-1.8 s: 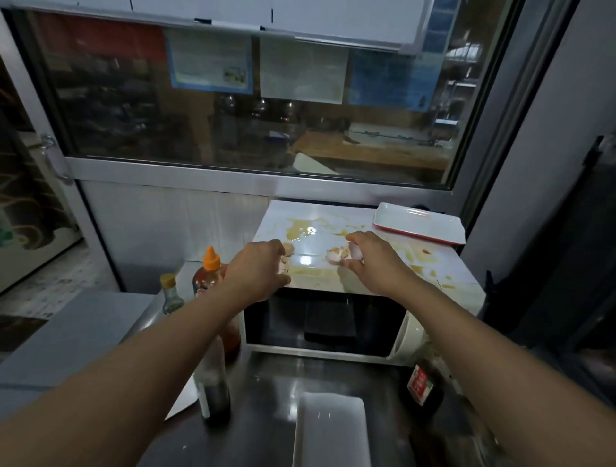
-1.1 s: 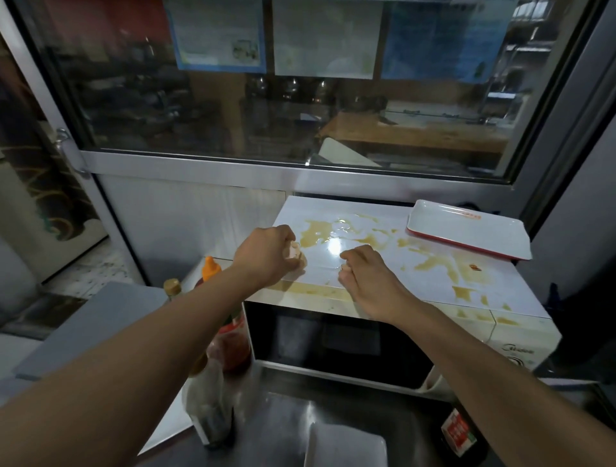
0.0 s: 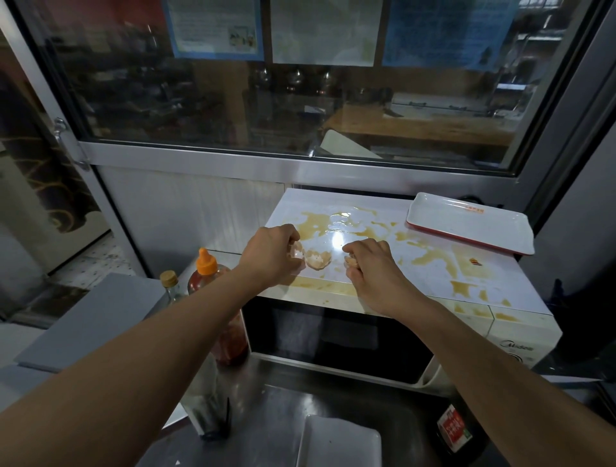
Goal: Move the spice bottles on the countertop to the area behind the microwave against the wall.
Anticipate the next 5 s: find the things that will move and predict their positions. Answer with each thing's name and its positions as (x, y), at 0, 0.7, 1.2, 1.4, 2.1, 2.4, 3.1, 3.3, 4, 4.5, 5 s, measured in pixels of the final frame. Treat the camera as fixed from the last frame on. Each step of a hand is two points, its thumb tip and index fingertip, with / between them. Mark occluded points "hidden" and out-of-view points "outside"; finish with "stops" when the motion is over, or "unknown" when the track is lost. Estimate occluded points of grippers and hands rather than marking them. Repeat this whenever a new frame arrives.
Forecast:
cracked brown eggshells: (308, 256) (319, 251) (320, 254) (320, 254) (319, 263) (301, 299) outside hidden hidden hidden hidden
cracked brown eggshells: (350, 260) (360, 256) (365, 259) (366, 258) (381, 269) (379, 321) hidden hidden hidden hidden hidden
left hand: (303, 258)/(296, 234) (329, 256)/(319, 232) (329, 268)/(318, 238) (330, 268)/(319, 239) (327, 279)/(320, 250) (308, 323)/(307, 281) outside unknown
right hand: (351, 264)/(344, 243) (360, 259)/(353, 238) (365, 261)/(357, 240) (365, 261)/(359, 240) (379, 274)/(374, 246) (375, 325)/(376, 287) unknown

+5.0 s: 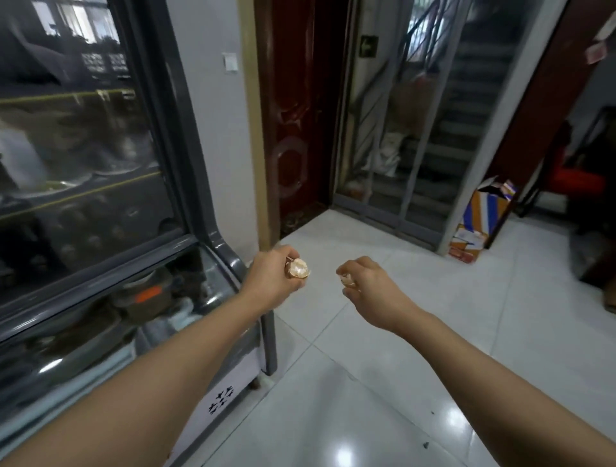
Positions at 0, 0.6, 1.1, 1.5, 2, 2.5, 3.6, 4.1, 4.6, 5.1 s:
cracked brown eggshells: (297, 269) (371, 196) (367, 176) (351, 158) (331, 146) (317, 153) (281, 182) (282, 221) (282, 259) (283, 271)
cracked brown eggshells: (346, 280) (408, 198) (399, 172) (375, 154) (347, 141) (324, 147) (279, 178) (278, 216) (281, 255) (286, 269)
left hand: (305, 282)/(299, 260) (385, 198)/(378, 185) (380, 175)/(372, 166) (361, 157)/(354, 151) (338, 146)/(333, 141) (321, 152)/(314, 151) (283, 181)/(277, 183) (285, 219)/(279, 223) (284, 257)/(279, 261) (284, 272)/(277, 275)
right hand: (345, 282)/(338, 267) (409, 197)/(403, 190) (399, 170)/(393, 165) (376, 153)/(370, 148) (350, 142)/(343, 139) (325, 148)/(319, 147) (280, 179)/(276, 181) (281, 217)/(277, 219) (283, 256)/(279, 259) (287, 269)/(281, 273)

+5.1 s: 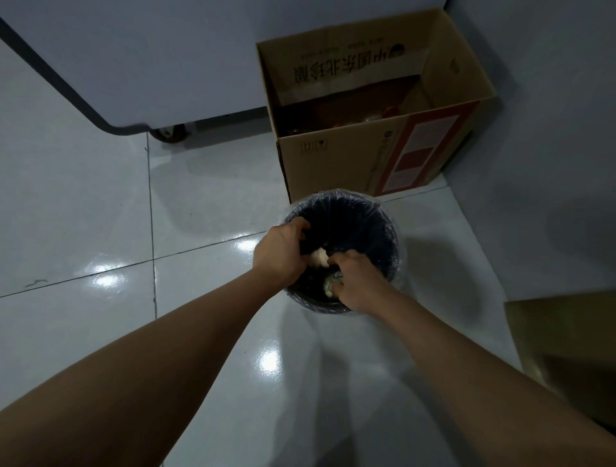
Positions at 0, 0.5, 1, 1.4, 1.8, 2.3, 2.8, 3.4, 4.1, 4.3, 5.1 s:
cracked brown eggshells: (334, 283) (344, 275) (344, 275) (344, 275) hidden hidden hidden hidden hidden hidden hidden
left hand: (307, 255)/(306, 224) (272, 203)/(269, 154) unknown
right hand: (329, 284)/(329, 258) (340, 262)/(335, 207) unknown

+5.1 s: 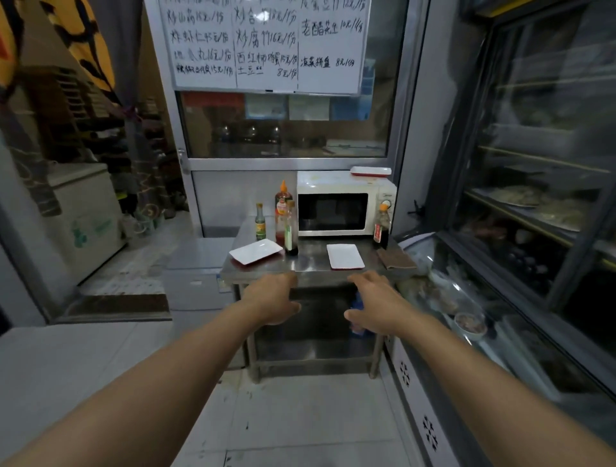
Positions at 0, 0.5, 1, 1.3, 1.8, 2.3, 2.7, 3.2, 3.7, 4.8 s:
dark sauce bottle with orange cap and red label: (381, 228) (381, 228) (381, 228) (381, 228) (381, 228) (381, 228) (381, 227) (365, 225) (334, 216) (316, 220)
left hand: (301, 303)/(298, 283) (306, 252)/(304, 237) (322, 223)/(318, 214) (326, 218)/(323, 209) (335, 219)/(335, 211) (345, 227)/(344, 221) (343, 232)/(341, 225) (332, 229)/(328, 220) (301, 227)/(299, 219) (296, 228)/(290, 220)
right hand: (344, 309)/(346, 273) (340, 256)/(345, 235) (352, 223)/(355, 209) (354, 217)/(361, 205) (368, 218)/(379, 209) (378, 228)/(392, 219) (377, 227)/(387, 222) (361, 225)/(368, 217) (328, 216)/(336, 209) (312, 220)/(321, 213)

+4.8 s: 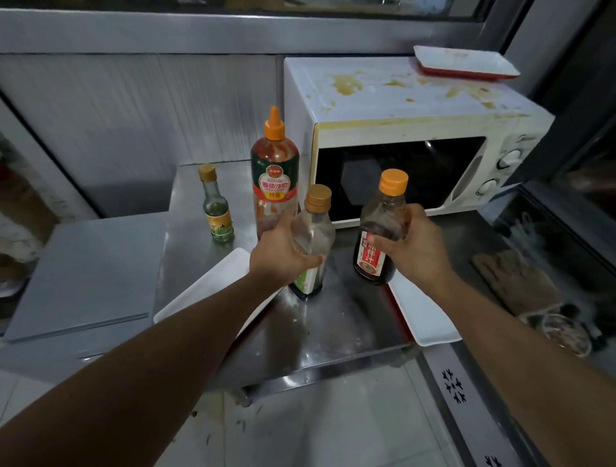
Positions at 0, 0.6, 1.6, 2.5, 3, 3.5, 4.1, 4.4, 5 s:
dark sauce bottle with orange cap and red label: (379, 236) (345, 218) (93, 109) (199, 117) (235, 147) (238, 152) (229, 144) (248, 140) (261, 135)
clear sauce bottle with gold cap and green label: (311, 246) (247, 224) outside (115, 107) (172, 123) (184, 129) (185, 131) (187, 132) (193, 137)
left hand: (325, 254)/(301, 224) (274, 226)/(222, 195) outside (131, 104)/(110, 91) (185, 124)/(168, 113) (197, 132)/(180, 121) (192, 145)/(181, 123) (191, 149)/(186, 125) (187, 158)/(192, 134)
right hand: (370, 237)/(390, 212) (329, 221)/(352, 183) (78, 102)/(123, 70) (191, 115)/(210, 97) (230, 147)/(241, 129) (233, 152)/(245, 135) (228, 114)/(240, 106) (250, 109)/(260, 101) (265, 103)/(275, 96)

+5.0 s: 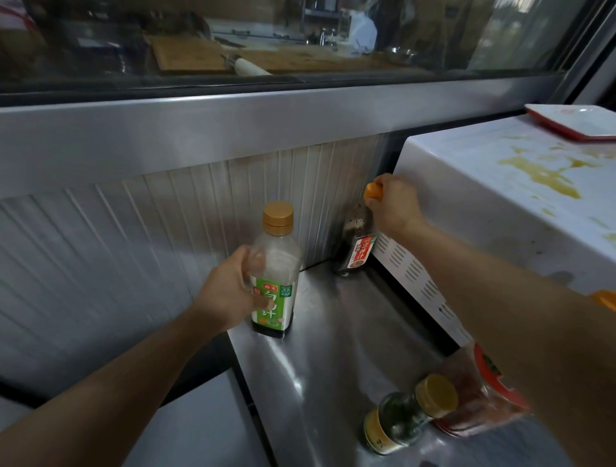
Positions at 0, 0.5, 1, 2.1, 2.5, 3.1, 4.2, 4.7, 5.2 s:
clear sauce bottle with gold cap and green label: (274, 272) (316, 238) (331, 236) (328, 230) stops
small green bottle with yellow label: (402, 419) (402, 419) (402, 419) (402, 419) (402, 419) (402, 419) (367, 397) (300, 307) (295, 262)
red chili sauce bottle with orange nozzle: (486, 387) (486, 387) (486, 387) (486, 387) (486, 387) (486, 387) (505, 363) (415, 291) (385, 258)
left hand: (268, 307)/(265, 264) (328, 262)/(300, 239) (333, 264)/(306, 240) (326, 263)/(301, 243) (333, 295)/(314, 263) (425, 453)/(393, 358) (388, 389)/(373, 367) (311, 287)/(298, 274) (306, 241)/(292, 234)
right hand: (370, 198)/(376, 185) (391, 213)/(394, 190) (389, 244)/(393, 209) (387, 267)/(389, 225) (413, 279)/(413, 222) (580, 408)/(593, 336) (494, 353)/(561, 317) (399, 275)/(464, 246) (366, 242)/(425, 213)

